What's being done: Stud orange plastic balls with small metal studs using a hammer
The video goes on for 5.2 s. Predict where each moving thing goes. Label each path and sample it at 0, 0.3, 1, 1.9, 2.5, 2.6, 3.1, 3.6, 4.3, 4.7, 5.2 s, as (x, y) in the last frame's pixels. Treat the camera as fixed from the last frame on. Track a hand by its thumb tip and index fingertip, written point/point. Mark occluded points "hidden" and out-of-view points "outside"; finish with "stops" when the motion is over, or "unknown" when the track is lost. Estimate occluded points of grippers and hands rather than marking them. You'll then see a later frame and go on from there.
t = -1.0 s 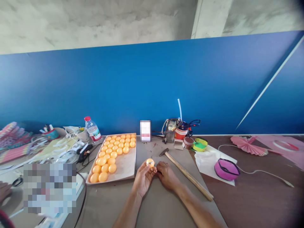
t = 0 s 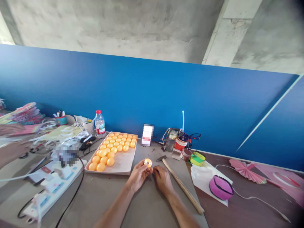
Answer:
right hand: (156, 170)/(152, 172) (155, 170)/(151, 171) (156, 167)/(154, 169) (155, 167)/(155, 168) (155, 167)/(155, 169) (155, 167)/(155, 170) (155, 168)/(155, 168) (155, 166)/(156, 168) (156, 175)/(154, 176) (157, 167)/(155, 168) (156, 166)/(157, 166)

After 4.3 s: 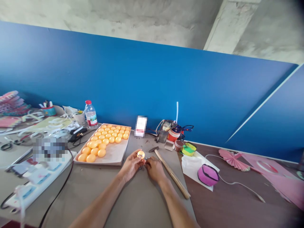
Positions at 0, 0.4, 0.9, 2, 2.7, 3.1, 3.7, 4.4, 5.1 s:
right hand: (147, 165)/(145, 166) (148, 158)/(146, 158) (147, 157)/(148, 156) (146, 158)/(147, 160) (149, 157)/(151, 158) (151, 155)/(152, 154) (147, 157)/(147, 159) stops

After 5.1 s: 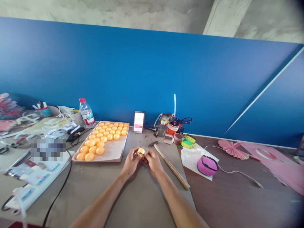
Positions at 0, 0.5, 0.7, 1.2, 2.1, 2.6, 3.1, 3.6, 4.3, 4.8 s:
orange plastic ball: (141, 152) (136, 147) (135, 147) (138, 149) (138, 149) (139, 150) stops
left hand: (142, 155)/(141, 150) (136, 148)/(137, 146) (136, 148)/(136, 146) (138, 149)/(139, 147) (138, 150)/(138, 144) (139, 150)/(140, 146) (140, 150)/(140, 147) (141, 152)/(141, 148) stops
right hand: (144, 154)/(145, 155) (152, 151)/(150, 150) (149, 157)/(146, 155) (149, 154)/(145, 153) (149, 151)/(147, 149) (148, 151)/(147, 150) (149, 150)/(148, 148) (146, 152)/(147, 153) (145, 154)/(146, 154) (147, 152)/(148, 153)

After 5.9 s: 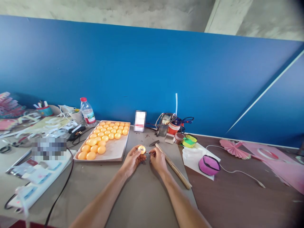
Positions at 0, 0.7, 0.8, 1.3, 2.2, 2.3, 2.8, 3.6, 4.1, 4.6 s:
orange plastic ball: (142, 149) (142, 149) (142, 149) (142, 150) (142, 151) (142, 151) (142, 151) (140, 147) (139, 148) (134, 147)
wooden-handled hammer: (171, 165) (171, 165) (171, 165) (171, 165) (171, 165) (171, 165) (171, 165) (172, 165) (167, 157) (158, 155)
left hand: (141, 150)/(142, 146) (142, 150)/(142, 147) (142, 150)/(142, 146) (142, 151)/(143, 147) (143, 153)/(144, 148) (143, 153)/(144, 148) (144, 153)/(145, 148) (138, 147)/(140, 143) (140, 149)/(140, 147) (137, 147)/(136, 142)
right hand: (152, 154)/(150, 153) (149, 150)/(149, 150) (151, 149)/(150, 148) (147, 152)/(148, 153) (147, 153)/(149, 153) (147, 154)/(148, 153) (146, 154)/(148, 154) (159, 152)/(159, 145) (161, 148)/(159, 145) (153, 151)/(150, 151)

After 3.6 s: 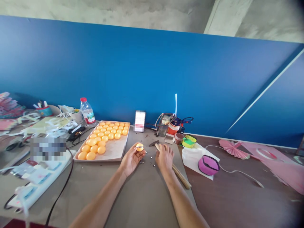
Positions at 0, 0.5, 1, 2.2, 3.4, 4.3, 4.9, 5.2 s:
orange plastic ball: (140, 147) (138, 148) (134, 147) stops
wooden-handled hammer: (171, 165) (167, 157) (158, 155) (158, 160) stops
right hand: (159, 152)/(159, 146) (161, 148)/(159, 145) (152, 151)/(150, 151) (148, 152)/(148, 155) (148, 152)/(148, 155) (149, 151)/(149, 155) (148, 152)/(148, 155) (151, 151)/(150, 153)

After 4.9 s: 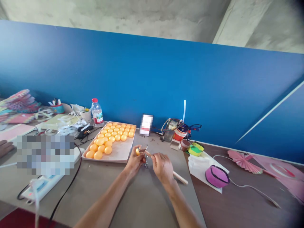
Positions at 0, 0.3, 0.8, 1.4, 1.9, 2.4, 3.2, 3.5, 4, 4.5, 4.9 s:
orange plastic ball: (138, 151) (140, 152) (140, 152) (140, 152) (137, 149) (139, 150) (141, 152) (139, 150) (139, 149) (146, 156) (148, 157)
wooden-handled hammer: (163, 165) (166, 164) (167, 166) (167, 166) (167, 166) (167, 167) (167, 167) (174, 164) (177, 169) stops
left hand: (146, 154)/(141, 148) (147, 152)/(145, 151) (148, 153)/(144, 148) (147, 152)/(144, 151) (145, 152)/(142, 149) (145, 152)/(141, 145) (147, 153)/(144, 148) (143, 150)/(141, 147) (143, 151)/(139, 145) (149, 160)/(149, 151) (152, 160)/(152, 153)
right hand: (155, 157)/(155, 160) (158, 156)/(156, 158) (158, 155)/(157, 158) (157, 156)/(156, 159) (158, 154)/(158, 158) (158, 155)/(158, 160) (157, 155)/(157, 159) (165, 151)/(165, 153) (165, 153)/(166, 156) (156, 156)/(153, 152) (154, 157)/(148, 152)

